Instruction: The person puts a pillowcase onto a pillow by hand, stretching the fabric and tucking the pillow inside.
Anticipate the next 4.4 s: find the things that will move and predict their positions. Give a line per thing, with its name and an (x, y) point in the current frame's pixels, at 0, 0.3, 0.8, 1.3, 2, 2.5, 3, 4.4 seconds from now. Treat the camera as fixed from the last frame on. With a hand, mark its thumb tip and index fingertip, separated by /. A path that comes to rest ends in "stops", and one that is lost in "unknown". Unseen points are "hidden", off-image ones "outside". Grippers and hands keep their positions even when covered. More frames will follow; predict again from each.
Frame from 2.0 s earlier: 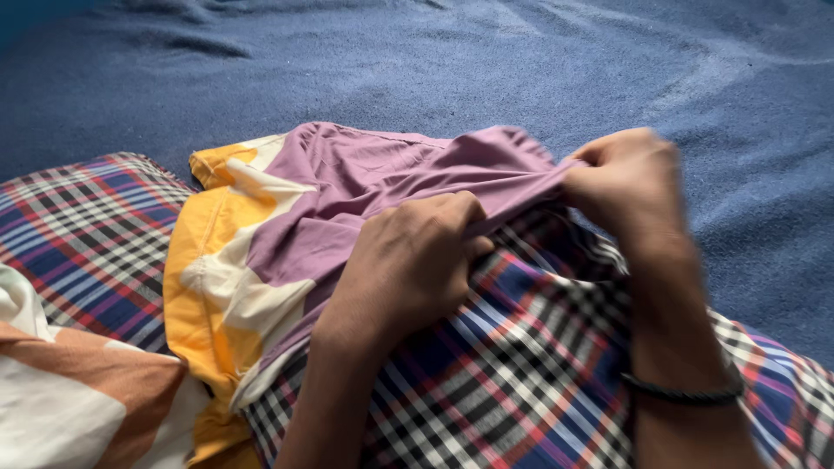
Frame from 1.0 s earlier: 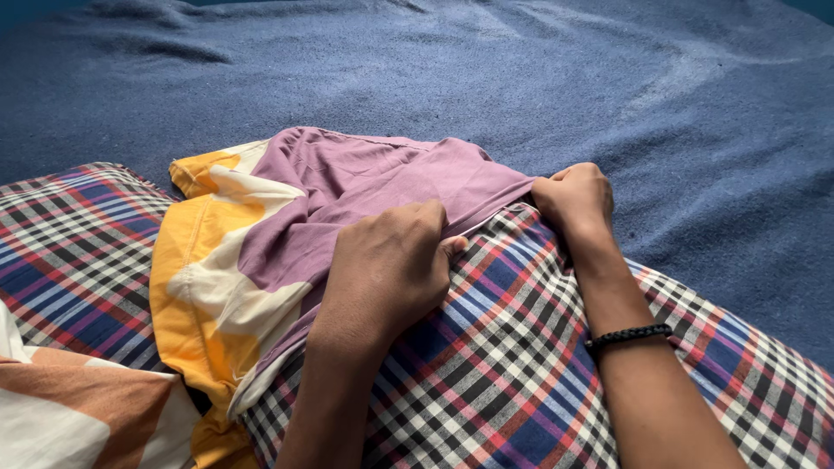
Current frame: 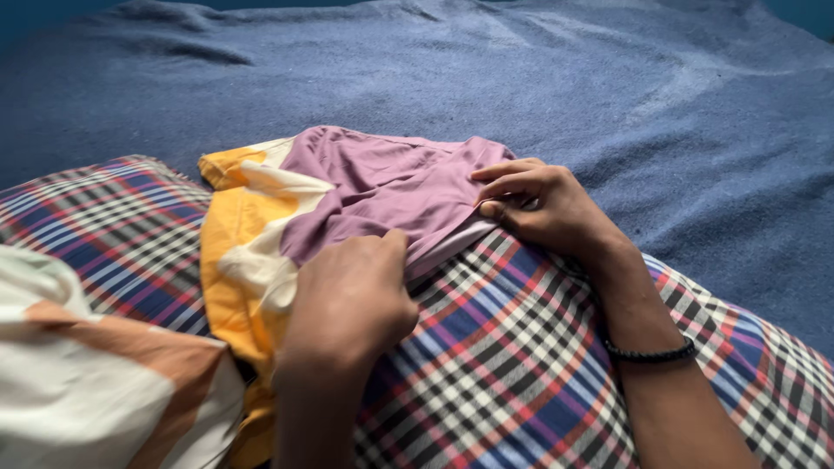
purple, cream and yellow pillowcase: (345, 215) (347, 219) (316, 231) (291, 232) (293, 228) (283, 223) (284, 208) (270, 232)
plaid pillow: (521, 358) (521, 358) (554, 405) (532, 407) (526, 402) (542, 372) (529, 365) (532, 353)
left hand: (389, 291)/(388, 270) (418, 330)/(403, 303) (325, 341)/(283, 349) (258, 363)/(264, 359) (243, 367)/(243, 359) (254, 360)/(255, 355) (273, 360)/(245, 346) (358, 371)/(307, 333)
right hand: (492, 214)/(474, 197) (511, 217)/(516, 220) (346, 374)/(382, 308) (280, 458)/(290, 357) (282, 451)/(296, 344) (308, 378)/(338, 343) (312, 347)/(335, 335) (372, 312)/(411, 246)

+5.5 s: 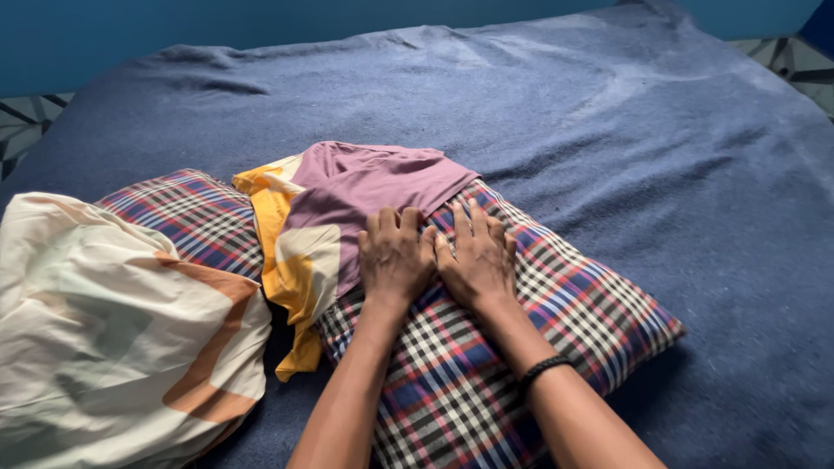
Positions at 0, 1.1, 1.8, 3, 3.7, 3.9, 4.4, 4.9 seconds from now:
purple, cream and yellow pillowcase: (345, 211) (341, 214) (353, 207) (358, 210) (360, 214) (364, 215) (377, 200) (374, 213)
plaid pillow: (469, 293) (443, 287) (445, 266) (442, 282) (454, 281) (464, 285) (478, 292) (478, 292)
left hand: (434, 230)/(416, 221) (461, 173)/(451, 167) (487, 169)/(491, 163) (496, 185)/(492, 177) (461, 198)/(464, 195) (479, 202)/(482, 199) (385, 231)/(382, 216) (396, 276)/(393, 269)
right hand: (440, 239)/(456, 204) (465, 208)/(471, 218) (486, 183)/(483, 194) (459, 194)/(458, 199) (495, 183)/(512, 182) (492, 192)/(487, 187) (537, 210)/(527, 201) (428, 274)/(429, 262)

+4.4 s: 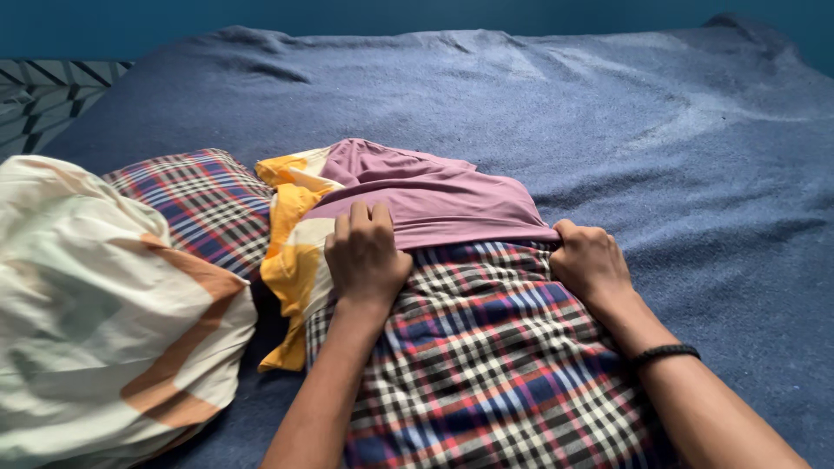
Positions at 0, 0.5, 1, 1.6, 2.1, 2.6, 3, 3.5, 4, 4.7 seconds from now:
purple, cream and yellow pillowcase: (388, 206) (379, 221) (361, 215) (358, 207) (332, 203) (308, 195) (325, 208) (346, 216) (374, 224) (368, 226)
plaid pillow: (476, 319) (476, 319) (474, 330) (458, 316) (453, 318) (463, 310) (469, 317) (448, 325) (430, 325) (440, 329)
left hand: (390, 241)/(389, 225) (393, 293)/(392, 284) (314, 284)/(307, 279) (310, 283)/(306, 292) (312, 269)/(303, 290) (302, 269)/(290, 300) (297, 304)/(279, 325) (322, 312)/(303, 294) (503, 247)/(488, 213) (514, 214)/(512, 216)
right hand: (566, 241)/(556, 229) (427, 299)/(431, 285) (324, 319)/(343, 285) (306, 323)/(331, 263) (313, 282)/(336, 272) (328, 250)/(340, 251) (301, 231)/(311, 223) (404, 260)/(424, 246) (508, 266)/(523, 235) (523, 266)/(535, 245)

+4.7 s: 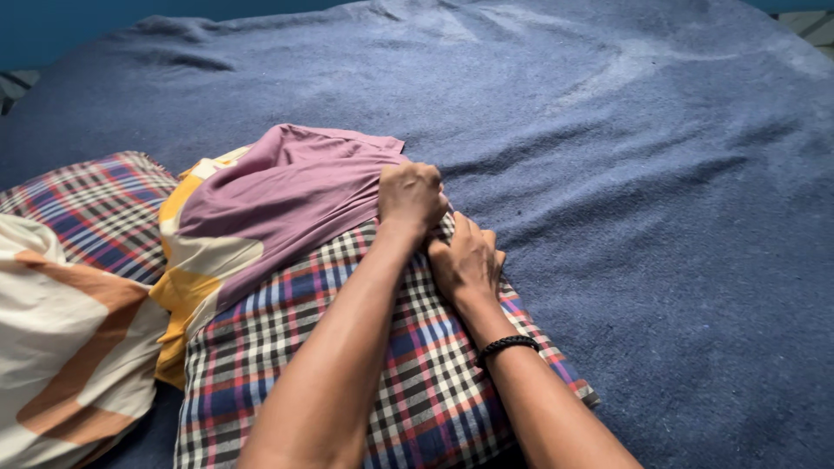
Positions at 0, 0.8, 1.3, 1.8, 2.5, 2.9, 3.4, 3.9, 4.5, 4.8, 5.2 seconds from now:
purple, cream and yellow pillowcase: (276, 215) (285, 215) (280, 212) (275, 216) (255, 208) (254, 203) (285, 217) (286, 234) (257, 230) (235, 240) (238, 230)
plaid pillow: (365, 313) (385, 322) (375, 318) (392, 311) (378, 313) stops
left hand: (431, 186)/(431, 188) (461, 210)/(462, 201) (418, 234)/(414, 222) (377, 238)/(375, 237) (285, 285)/(287, 275) (289, 292)/(276, 282) (285, 317)/(272, 321) (296, 341)/(268, 338) (275, 336)/(264, 313) (257, 345)/(243, 328) (255, 325)/(252, 309)
right hand: (434, 238)/(451, 215) (417, 260)/(416, 246) (425, 251)/(446, 231) (391, 243)/(392, 225) (397, 247)/(400, 226) (375, 261)/(364, 251) (381, 290)/(396, 292) (384, 303)/(390, 282) (370, 303)/(363, 279) (328, 309)/(321, 285) (305, 308)/(301, 301)

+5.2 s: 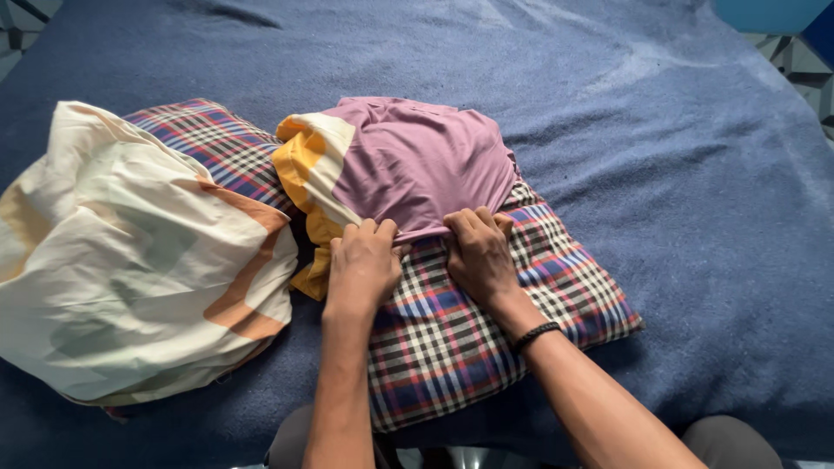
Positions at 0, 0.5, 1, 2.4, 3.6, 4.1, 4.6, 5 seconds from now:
purple, cream and yellow pillowcase: (394, 169) (400, 176) (405, 179) (411, 174) (421, 174) (417, 174) (406, 170) (402, 173)
left hand: (395, 247)/(388, 235) (391, 258)/(388, 257) (399, 267)/(390, 263) (511, 245)/(496, 249) (526, 242)/(517, 243) (539, 238)/(534, 236) (542, 226)/(522, 212) (536, 225)/(515, 214)
right hand: (446, 233)/(446, 226) (444, 252)/(459, 250) (439, 252)/(453, 250) (503, 247)/(507, 236) (530, 222)/(536, 221) (537, 208)/(537, 199) (531, 210)/(533, 199) (539, 218)/(542, 205)

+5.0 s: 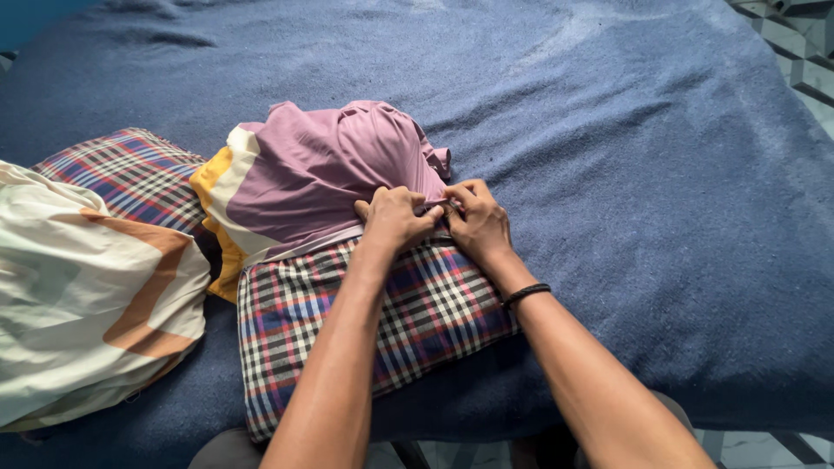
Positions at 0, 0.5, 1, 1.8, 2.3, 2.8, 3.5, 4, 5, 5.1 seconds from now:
purple, cream and yellow pillowcase: (319, 179) (322, 175) (364, 47) (448, 117) (426, 111) (425, 114) (427, 132) (416, 148) (406, 174) (404, 176)
plaid pillow: (365, 258) (374, 255) (423, 193) (449, 224) (430, 216) (437, 230) stops
left hand: (439, 213)/(423, 204) (452, 216)/(420, 209) (351, 104)/(354, 88) (327, 211)/(328, 205) (393, 157)/(390, 131) (386, 136)/(387, 130) (402, 189)/(390, 168) (333, 196)/(334, 189) (341, 243)/(348, 242) (340, 246)/(347, 244)
right hand: (444, 205)/(447, 191) (442, 213)/(455, 219) (351, 106)/(378, 106) (396, 227)/(395, 192) (432, 174)/(440, 147) (432, 173)/(453, 137) (455, 184)/(457, 171) (455, 208)/(462, 210) (467, 241)/(470, 234) (468, 243)/(470, 238)

